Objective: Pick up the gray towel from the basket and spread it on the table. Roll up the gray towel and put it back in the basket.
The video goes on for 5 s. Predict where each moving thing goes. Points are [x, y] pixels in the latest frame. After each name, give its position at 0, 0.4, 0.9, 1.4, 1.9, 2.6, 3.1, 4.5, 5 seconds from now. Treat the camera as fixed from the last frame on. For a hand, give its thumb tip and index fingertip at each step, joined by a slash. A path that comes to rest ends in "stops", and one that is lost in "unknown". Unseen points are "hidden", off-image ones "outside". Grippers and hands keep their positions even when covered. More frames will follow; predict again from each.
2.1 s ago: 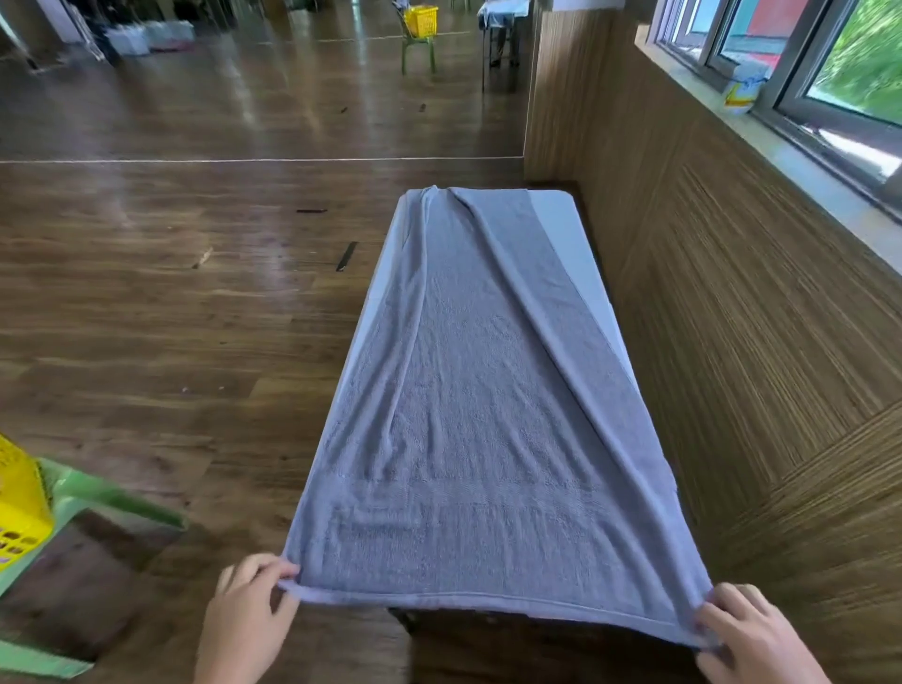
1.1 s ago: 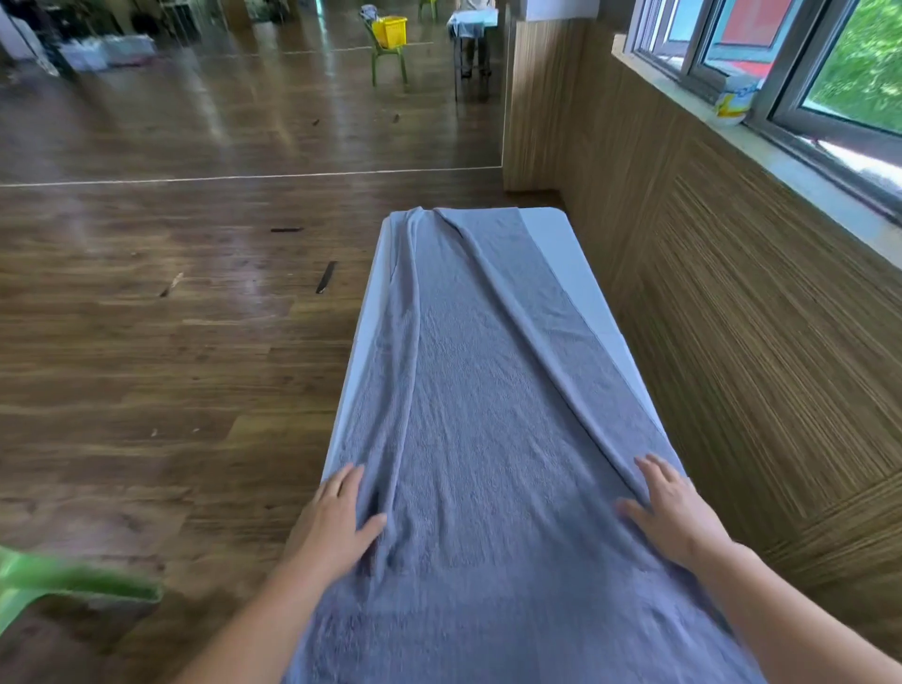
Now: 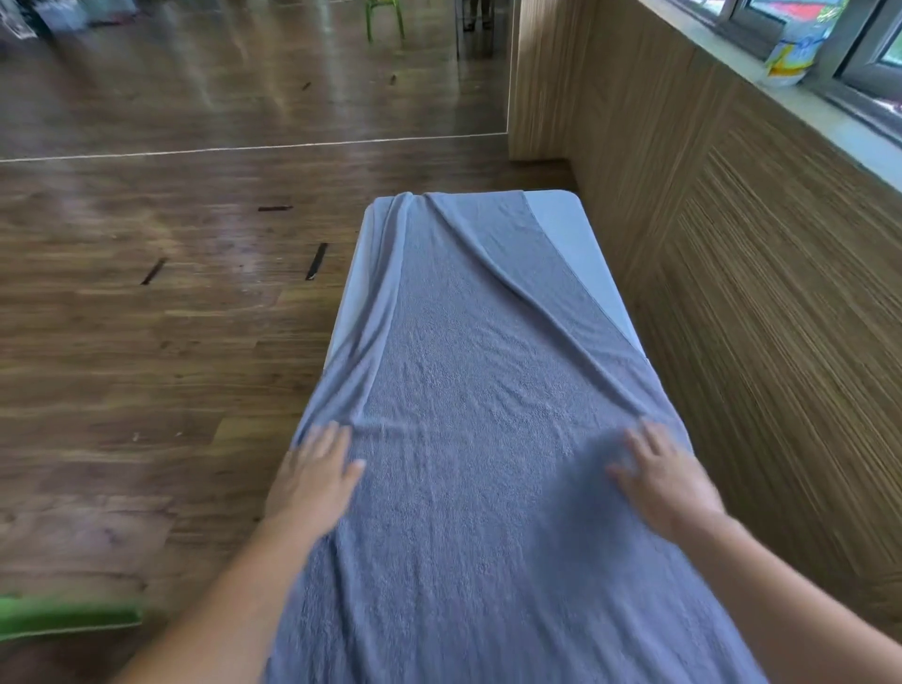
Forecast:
gray towel: [486, 430] [490, 424] [493, 435] [493, 442] [499, 379] [499, 379] [499, 379] [471, 386] [462, 376]
left hand: [362, 453]/[343, 424] [327, 591]/[325, 545] outside/[290, 667] outside outside outside [141, 253]/[156, 252] [379, 187]/[378, 187] [383, 180]/[380, 184]
right hand: [612, 464]/[626, 437] [666, 572]/[667, 524] outside/[712, 648] outside outside outside [260, 302]/[272, 289] [355, 257]/[352, 258] [363, 255]/[358, 254]

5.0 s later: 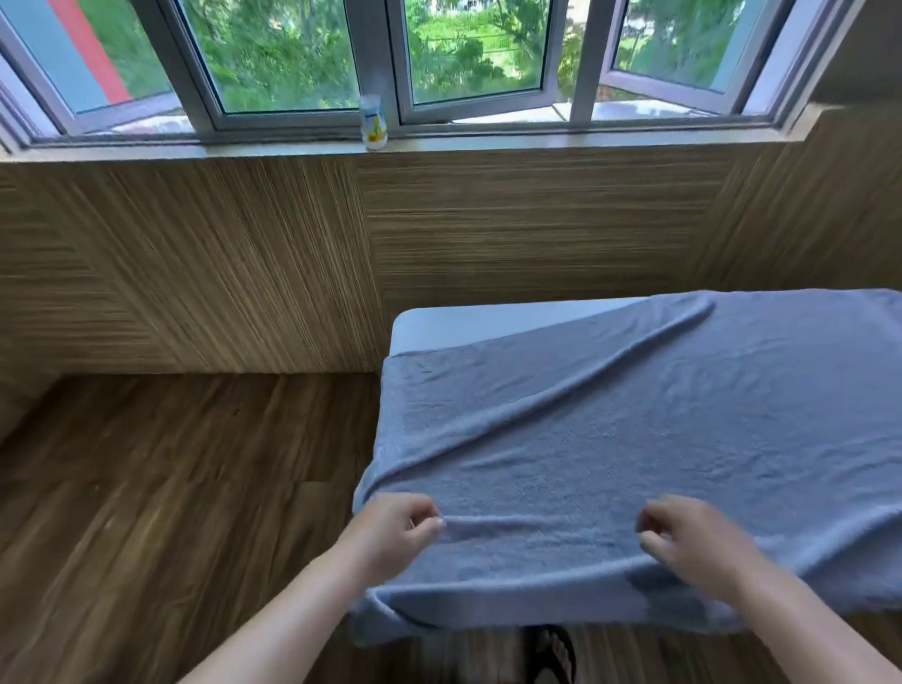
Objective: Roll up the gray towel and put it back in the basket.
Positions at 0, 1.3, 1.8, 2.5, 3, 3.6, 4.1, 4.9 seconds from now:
gray towel: [691, 444] [649, 421] [682, 437] [618, 373] stops
left hand: [440, 520]/[436, 534] [461, 375]/[447, 352] [443, 549]/[434, 502] outside outside outside outside outside
right hand: [645, 540]/[649, 546] [525, 368]/[529, 340] [585, 546]/[590, 502] outside outside outside outside outside

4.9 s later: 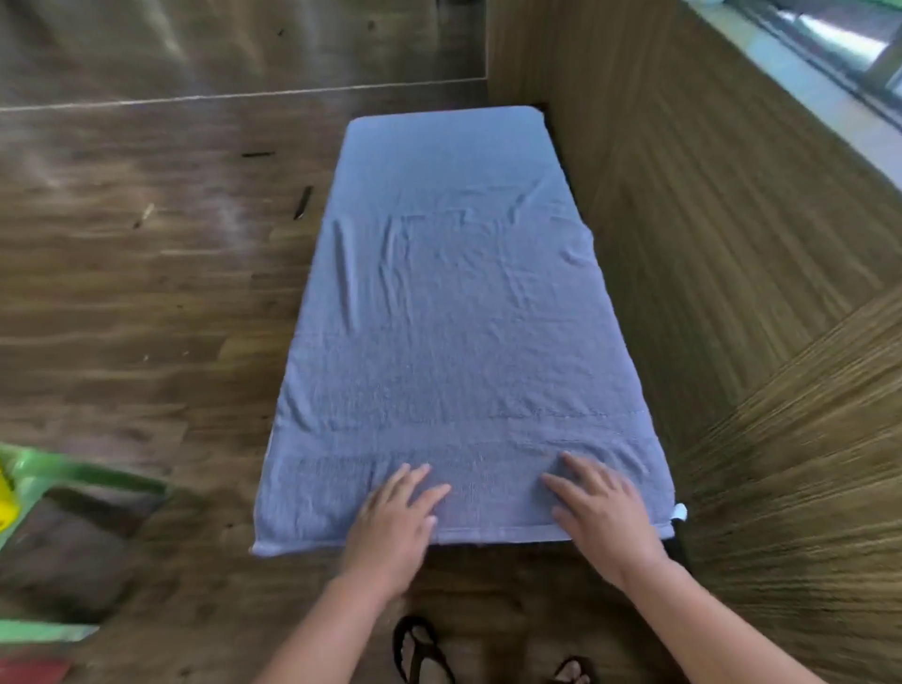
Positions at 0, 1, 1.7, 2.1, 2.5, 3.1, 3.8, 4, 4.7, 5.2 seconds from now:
left hand: [430, 509]/[442, 476] [248, 530]/[256, 541] [270, 496]/[279, 495] [285, 449]/[290, 436] [287, 463]/[287, 468] [292, 434]/[292, 440] [301, 414]/[302, 422] [299, 402]/[300, 409] [301, 398]/[311, 396] [343, 403]/[354, 398]
right hand: [556, 510]/[545, 476] [693, 491]/[696, 488] [651, 467]/[642, 464] [639, 425]/[631, 411] [631, 440]/[639, 444] [615, 419]/[615, 416] [605, 404]/[607, 404] [603, 374]/[607, 387] [593, 371]/[588, 378] [575, 395]/[575, 394]

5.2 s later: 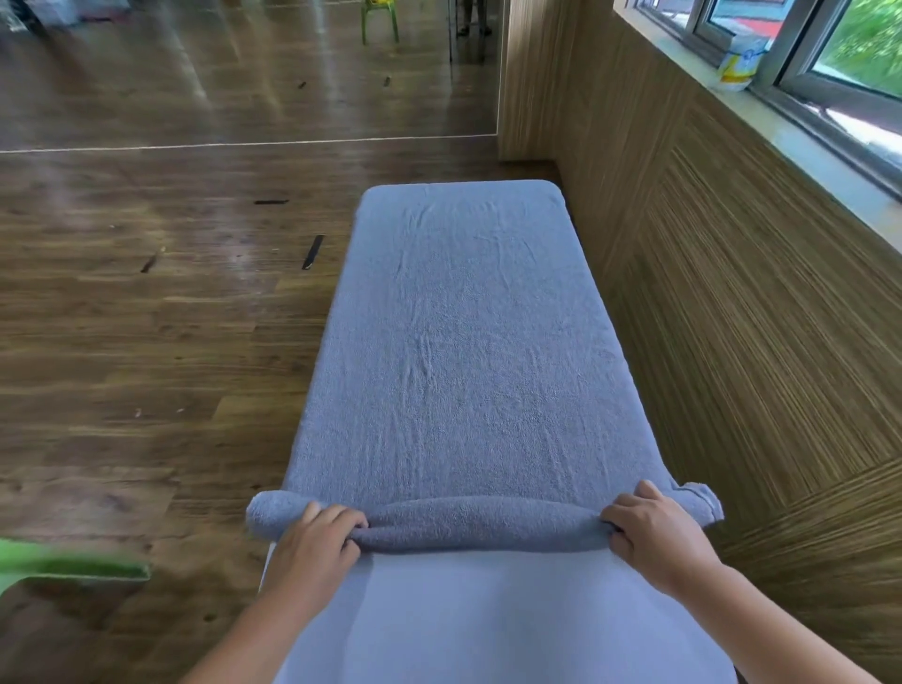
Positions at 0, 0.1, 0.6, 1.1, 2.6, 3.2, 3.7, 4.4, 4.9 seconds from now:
left hand: [346, 546]/[358, 536] [345, 557]/[351, 554] [357, 554]/[369, 537] [360, 554]/[377, 512] [359, 538]/[364, 538] [361, 534]/[369, 525] [359, 540]/[372, 513] [360, 518]/[369, 500] [367, 532]/[373, 494]
right hand: [615, 539]/[614, 538] [618, 539]/[623, 549] [609, 537]/[603, 537] [608, 531]/[583, 506] [600, 524]/[601, 527] [590, 512]/[593, 516] [593, 511]/[580, 504] [594, 516]/[586, 507] [594, 509]/[575, 484]

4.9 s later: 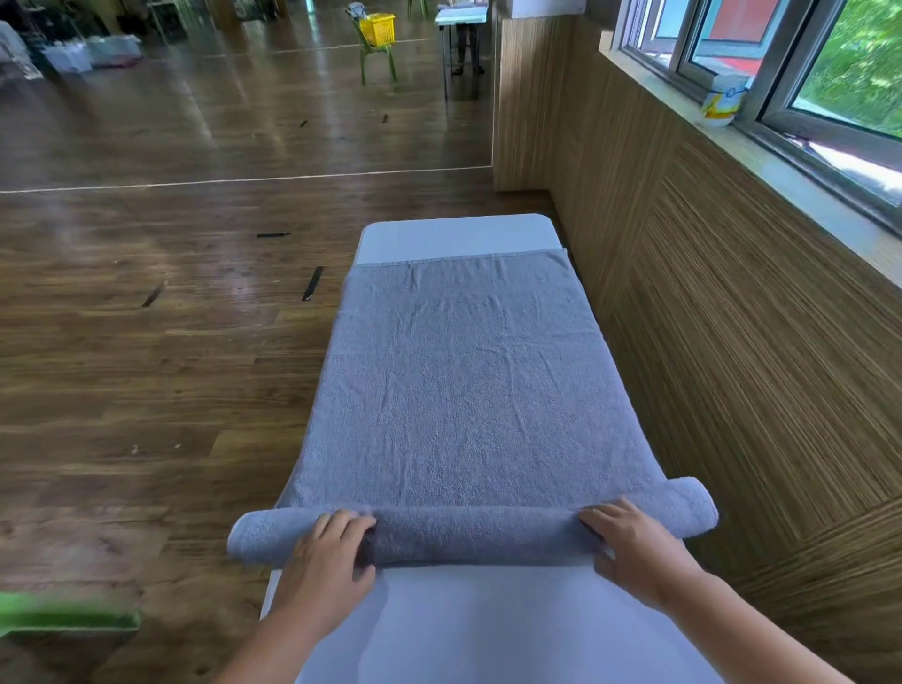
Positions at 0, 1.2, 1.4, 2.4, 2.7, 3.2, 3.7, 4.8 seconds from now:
gray towel: [469, 434] [471, 446] [471, 445] [472, 463] [470, 457] [472, 464] [472, 478] [470, 470]
left hand: [366, 583]/[372, 542] [358, 541]/[372, 523] [363, 588]/[378, 541] [361, 554]/[374, 542] [366, 580]/[375, 539] [363, 540]/[374, 525] [367, 554]/[356, 567] [375, 563]/[375, 533]
right hand: [601, 555]/[581, 527] [593, 517]/[579, 510] [593, 558]/[578, 532] [587, 532]/[590, 535] [591, 553]/[574, 521] [591, 523]/[582, 515] [579, 541]/[594, 544] [588, 543]/[578, 516]

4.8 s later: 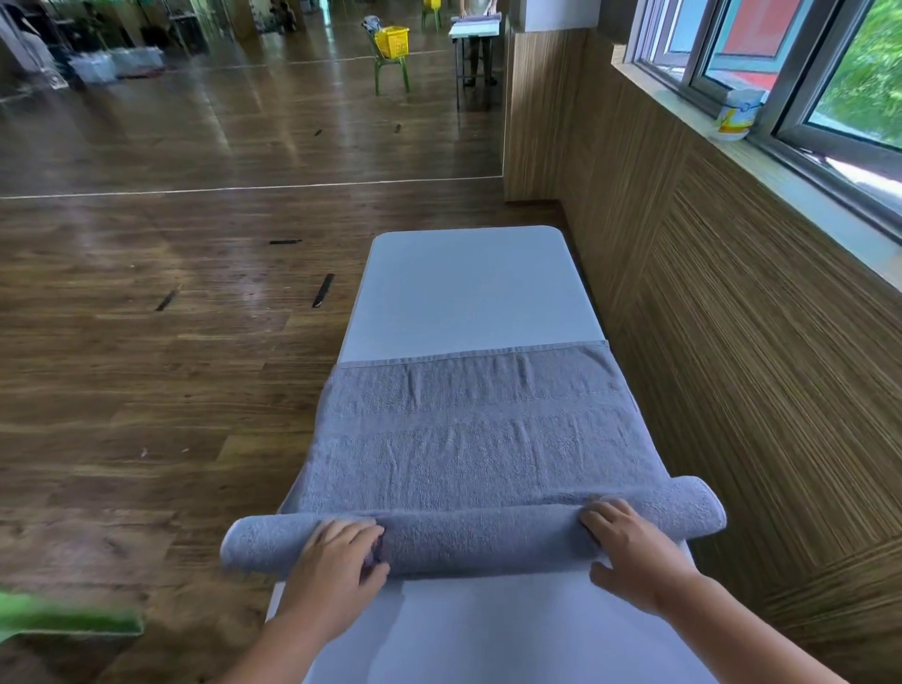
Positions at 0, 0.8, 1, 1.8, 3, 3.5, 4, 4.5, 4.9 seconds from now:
gray towel: [476, 487] [476, 496] [477, 516] [477, 528] [475, 525] [477, 526] [476, 536] [480, 552] [482, 524]
left hand: [379, 580]/[379, 548] [372, 583]/[377, 542] [367, 567]/[373, 550] [365, 575]/[365, 567] [363, 594]/[374, 554] [375, 550]/[376, 530] [361, 554]/[367, 534] [366, 558]/[369, 546] [411, 556]/[401, 492]
right hand: [597, 566]/[587, 537] [600, 576]/[590, 547] [592, 555]/[604, 552] [596, 542]/[609, 546] [603, 569]/[596, 546] [593, 546]/[585, 525] [595, 526]/[585, 521] [595, 545]/[609, 544] [594, 545]/[582, 486]

